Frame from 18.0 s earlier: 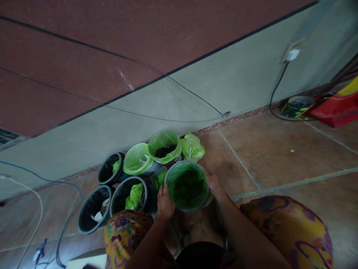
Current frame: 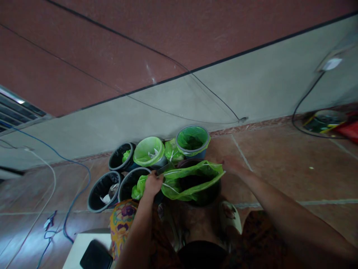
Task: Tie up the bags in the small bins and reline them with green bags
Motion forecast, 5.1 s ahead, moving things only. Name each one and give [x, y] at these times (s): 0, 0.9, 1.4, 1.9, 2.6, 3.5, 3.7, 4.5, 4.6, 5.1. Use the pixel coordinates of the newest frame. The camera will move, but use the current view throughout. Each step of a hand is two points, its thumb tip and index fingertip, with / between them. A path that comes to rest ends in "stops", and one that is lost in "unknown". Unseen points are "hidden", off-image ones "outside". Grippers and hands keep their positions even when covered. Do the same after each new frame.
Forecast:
green bag with white drawstrings: [193, 182] [198, 184] [200, 183] [195, 184] [201, 189] [197, 187] [201, 187] stops
left hand: [162, 177]/[159, 173] [186, 156]/[190, 146] [194, 171]/[196, 165] [181, 166]/[182, 168] [201, 181]/[201, 183] [195, 176]/[196, 175] [195, 179]/[199, 177] [192, 175]/[195, 177] stops

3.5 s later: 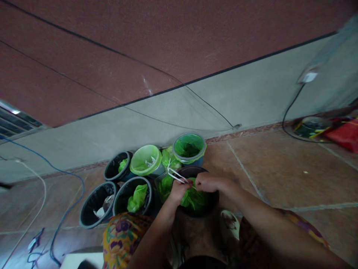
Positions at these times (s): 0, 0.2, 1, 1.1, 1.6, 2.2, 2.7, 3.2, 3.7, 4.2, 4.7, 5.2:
left hand: [192, 185]/[193, 184] [192, 188]/[196, 185] [190, 183]/[192, 186] [189, 183]/[192, 186] [190, 184]/[192, 187] [191, 184]/[194, 186] [189, 182]/[186, 188] [193, 184]/[191, 181] [189, 179]/[187, 180] [189, 182]/[188, 182] [186, 181]/[188, 179] [188, 183]/[190, 186]
right hand: [198, 187]/[199, 191] [199, 183]/[198, 184] [194, 181]/[192, 182] [194, 179]/[192, 180] [207, 162]/[204, 162] [192, 177]/[195, 184] [195, 179]/[194, 180] [189, 179]/[187, 181] [191, 181]/[190, 184] [194, 180]/[190, 182] [189, 180]/[189, 186] [197, 176]/[195, 178]

